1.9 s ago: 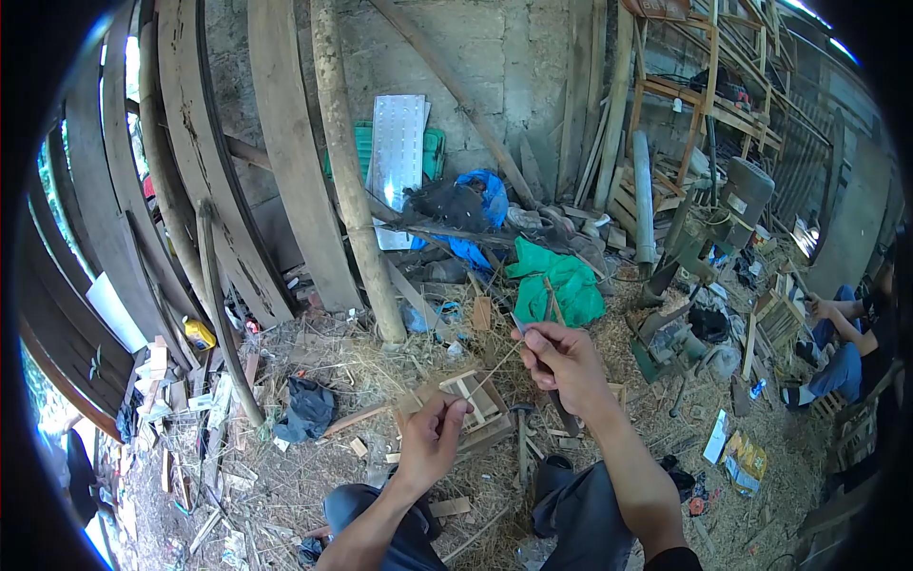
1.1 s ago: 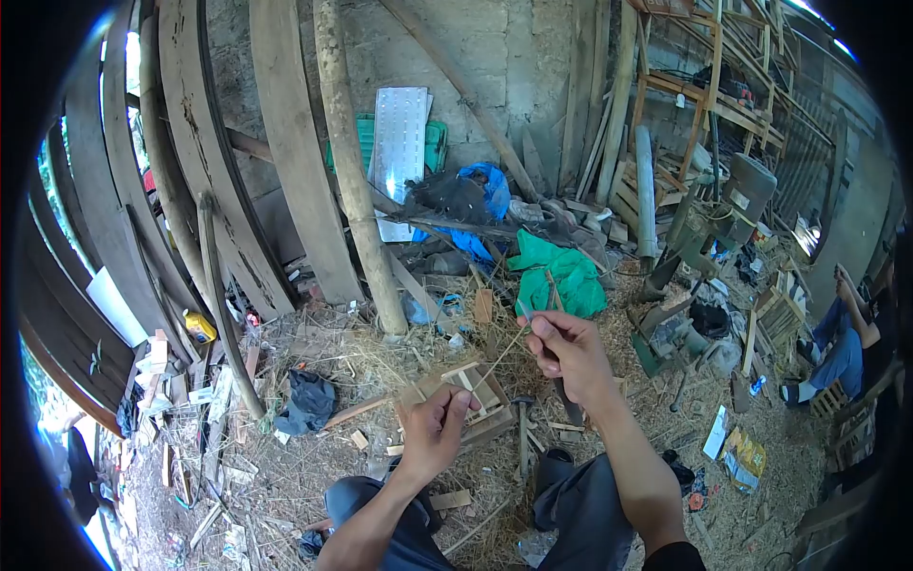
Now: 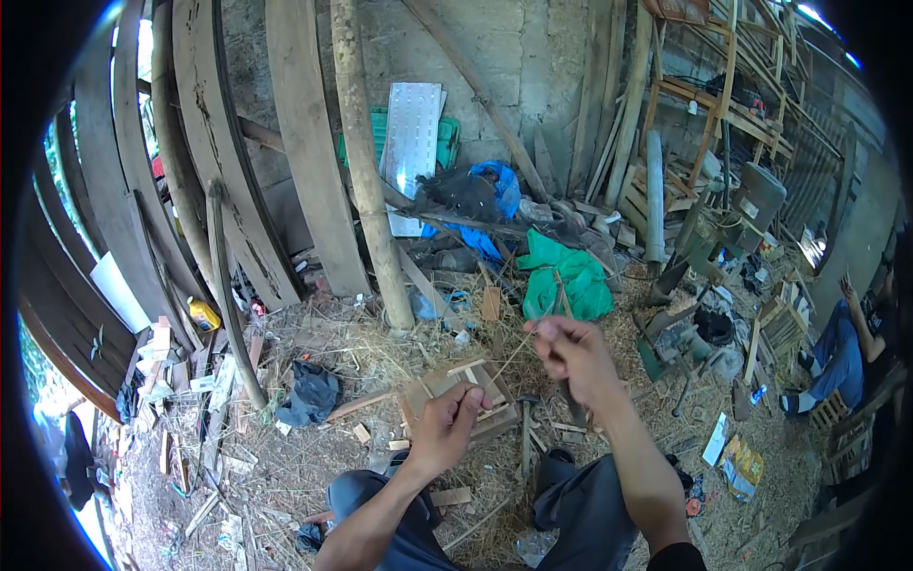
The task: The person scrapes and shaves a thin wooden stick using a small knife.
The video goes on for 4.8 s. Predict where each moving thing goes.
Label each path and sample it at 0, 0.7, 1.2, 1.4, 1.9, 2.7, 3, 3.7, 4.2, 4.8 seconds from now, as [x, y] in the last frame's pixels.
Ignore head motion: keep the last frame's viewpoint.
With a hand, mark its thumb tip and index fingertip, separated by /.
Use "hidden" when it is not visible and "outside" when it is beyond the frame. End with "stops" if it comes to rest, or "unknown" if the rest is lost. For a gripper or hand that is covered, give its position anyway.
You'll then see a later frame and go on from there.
small knife: [559, 368] [550, 381] [534, 372] [518, 384] [550, 373] [532, 372] [526, 382] [569, 366] [534, 380] [524, 387]
thin wooden stick: [512, 355] [521, 344] [463, 325] [464, 366] [468, 351] [502, 328] [512, 333] [515, 344] stops
left hand: [478, 392]/[484, 406] [478, 393]/[482, 405] [466, 369]/[476, 372] [464, 369]/[469, 362] [409, 349]/[419, 347] [480, 391]/[481, 381] [482, 394]/[483, 387] [485, 401]/[488, 396] [484, 399]/[487, 392] [483, 400]/[480, 392]
right hand: [541, 327]/[526, 333] [526, 344]/[513, 350] [513, 350]/[504, 356] [486, 376]/[488, 370] [517, 354]/[517, 357] [513, 356]/[498, 354] [504, 364]/[500, 380] [556, 323]/[542, 320] [508, 362]/[498, 371] [499, 371]/[494, 381]

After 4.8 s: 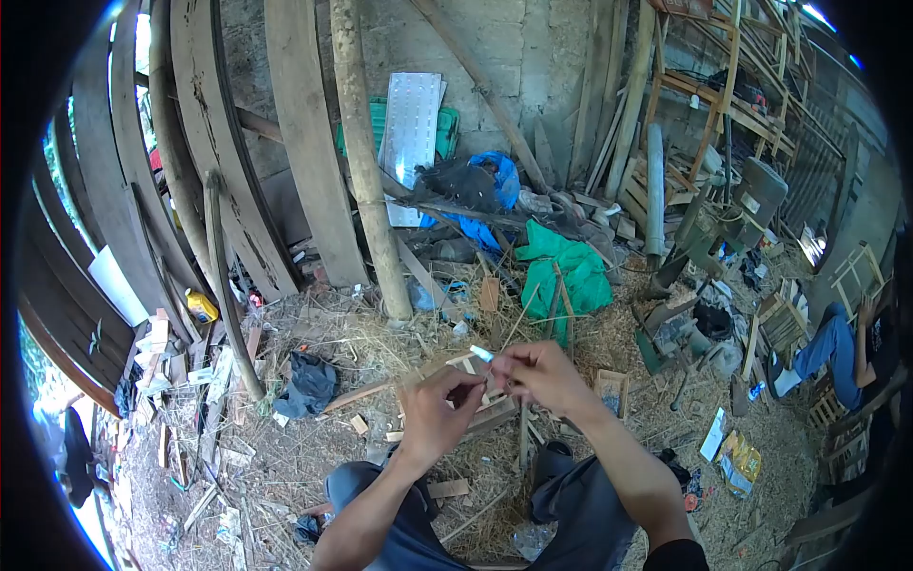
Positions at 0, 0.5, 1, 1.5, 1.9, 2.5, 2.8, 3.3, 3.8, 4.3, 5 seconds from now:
small knife: [522, 378] [570, 352] [534, 367] [587, 345] [519, 383] [554, 356] [555, 351] [578, 344] [567, 353] [576, 353] [588, 345]
thin wooden stick: [511, 333] [524, 348] [517, 331] [523, 352] [506, 329] [519, 346] [517, 350] [513, 351] [523, 349] [524, 354] [522, 342]
left hand: [481, 391]/[478, 383] [488, 399]/[485, 394] [484, 390]/[479, 384] [481, 405]/[479, 398] [476, 388]/[472, 381] [485, 399]/[482, 391] [485, 399]/[481, 391] [479, 397]/[476, 391] [487, 401]/[485, 395] stops
right hand: [497, 362]/[492, 372] [550, 317]/[539, 325] [512, 346]/[499, 350] [565, 305]/[557, 312] [494, 360]/[480, 363] [528, 332]/[521, 339] [530, 333]/[524, 340] [562, 305]/[551, 311] [546, 316]/[535, 322] [555, 314]/[543, 320] [574, 303]/[561, 305]

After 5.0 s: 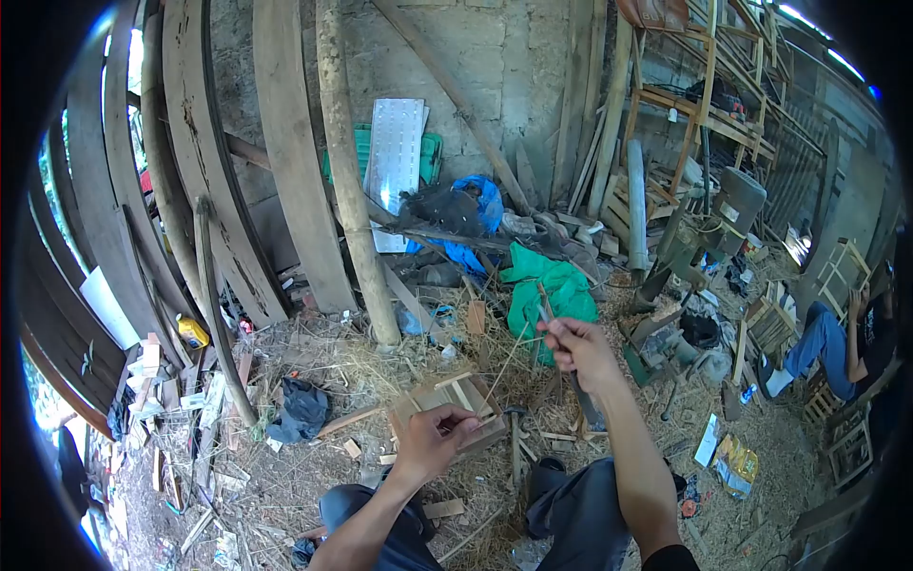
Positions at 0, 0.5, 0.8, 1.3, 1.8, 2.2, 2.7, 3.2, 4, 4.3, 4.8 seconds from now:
small knife: [571, 363] [499, 392] [518, 378] [558, 365] [511, 391] [560, 364] [511, 392] [536, 372] [523, 378] [510, 390] [508, 387]
thin wooden stick: [506, 363] [470, 377] [489, 372] [488, 376] [482, 375] [478, 373] [484, 375] [471, 360] [485, 376] [481, 367] [483, 361]
left hand: [474, 424]/[472, 421] [466, 393]/[468, 391] [472, 399]/[474, 399] [468, 405]/[470, 406] [469, 397]/[472, 402] [462, 400]/[471, 405] [469, 397]/[472, 401] [461, 391]/[462, 390] stops
right hand: [555, 323]/[543, 326] [478, 378]/[468, 382] [496, 362]/[490, 371] [544, 324]/[531, 326] [487, 371]/[481, 383] [543, 326]/[530, 327] [489, 374]/[481, 382] [522, 336]/[505, 345] [504, 355]/[487, 359] [485, 375]/[473, 380] [488, 367]/[477, 368]

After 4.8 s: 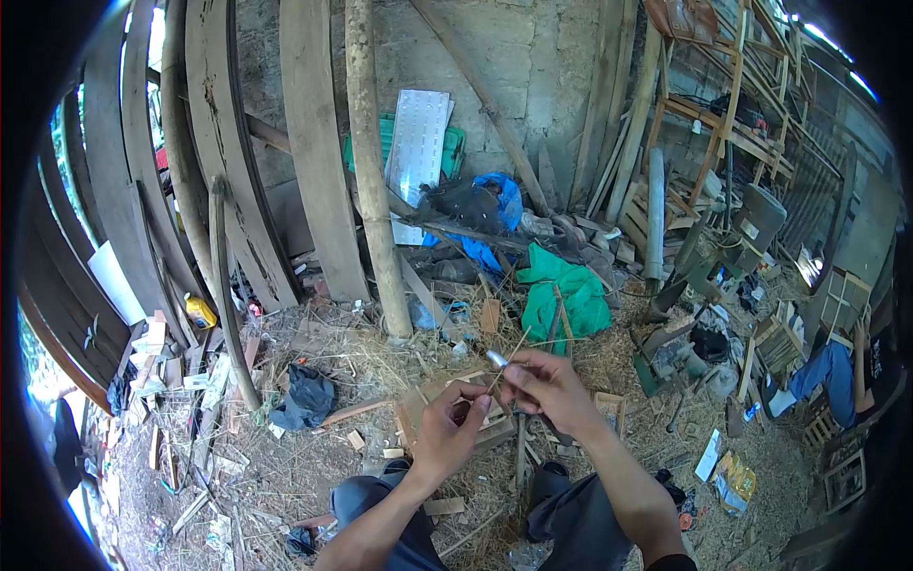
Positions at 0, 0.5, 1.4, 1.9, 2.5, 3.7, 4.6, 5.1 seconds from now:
small knife: [531, 391] [529, 402] [552, 380] [562, 376] [580, 371] [539, 388] [531, 395] [559, 379]
right hand: [513, 369]/[500, 369] [506, 381]/[494, 385] [531, 357]/[521, 363] [551, 341]/[537, 341] [559, 330]/[546, 334] [523, 363]/[508, 369] [505, 378]/[488, 371] [541, 341]/[528, 350]

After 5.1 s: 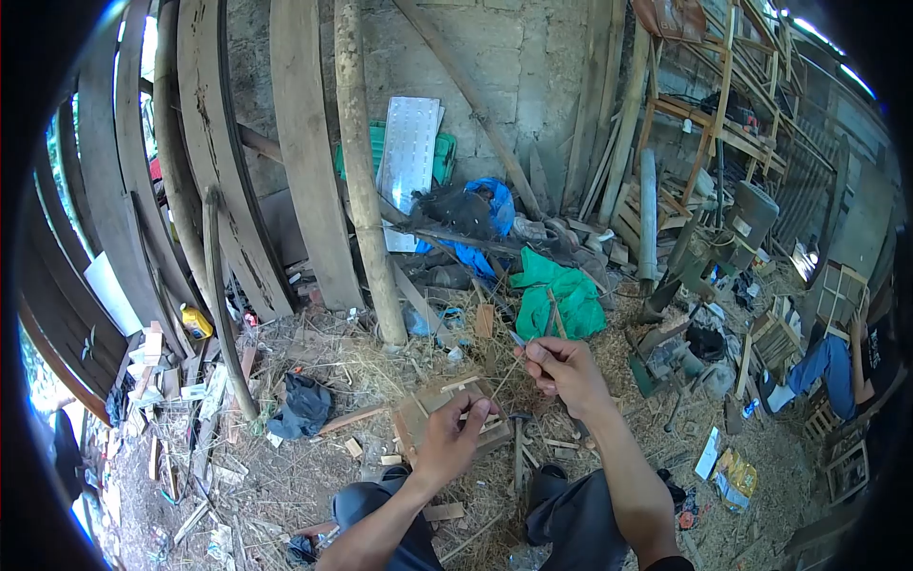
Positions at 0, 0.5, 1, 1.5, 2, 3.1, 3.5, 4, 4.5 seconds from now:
small knife: [551, 383] [534, 396] [528, 398] [541, 396] [512, 392] [568, 373] [515, 398] [550, 383] [560, 383]
thin wooden stick: [509, 371] [496, 365] [511, 355] [513, 350] [473, 383] [511, 378] [504, 334] [511, 353] [520, 355]
left hand: [488, 401]/[492, 406] [477, 399]/[489, 408] [478, 403]/[482, 407] [480, 401]/[487, 409] [462, 380]/[469, 380] [483, 411]/[480, 404] [467, 396]/[467, 392] [475, 406]/[477, 404] [476, 408]/[476, 409]
right hand: [531, 345]/[519, 355] [513, 367]/[496, 361] [503, 375]/[490, 382] [526, 354]/[508, 353] [480, 391]/[478, 381] [555, 332]/[546, 329] [494, 383]/[479, 375] [530, 349]/[517, 351] [539, 348]/[525, 347]

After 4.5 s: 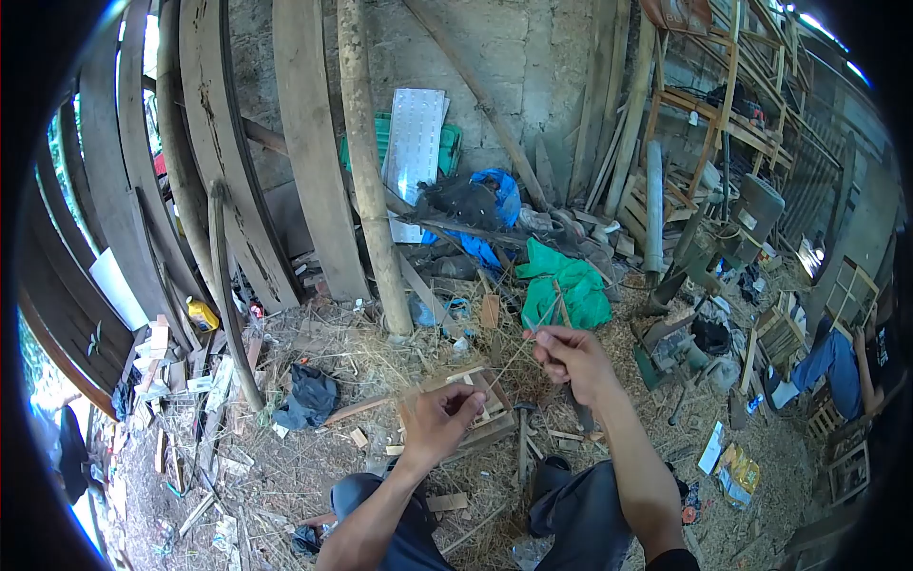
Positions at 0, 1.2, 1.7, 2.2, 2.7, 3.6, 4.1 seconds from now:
small knife: [564, 373] [575, 363] [526, 377] [522, 391] [547, 377] stops
thin wooden stick: [524, 344] [519, 355] [505, 360] [498, 357] [508, 365] [500, 353] [509, 365]
left hand: [479, 397]/[479, 399] [474, 401]/[470, 399] [495, 392]/[500, 392] [481, 388]/[481, 389] [490, 389]/[493, 392] [476, 388]/[481, 397] [489, 392]/[488, 392]
right hand: [542, 338]/[529, 336] [568, 317]/[552, 316] [513, 352]/[500, 358] [501, 364]/[487, 366] [530, 339]/[517, 343] [537, 337]/[522, 338] [528, 340]/[514, 346]

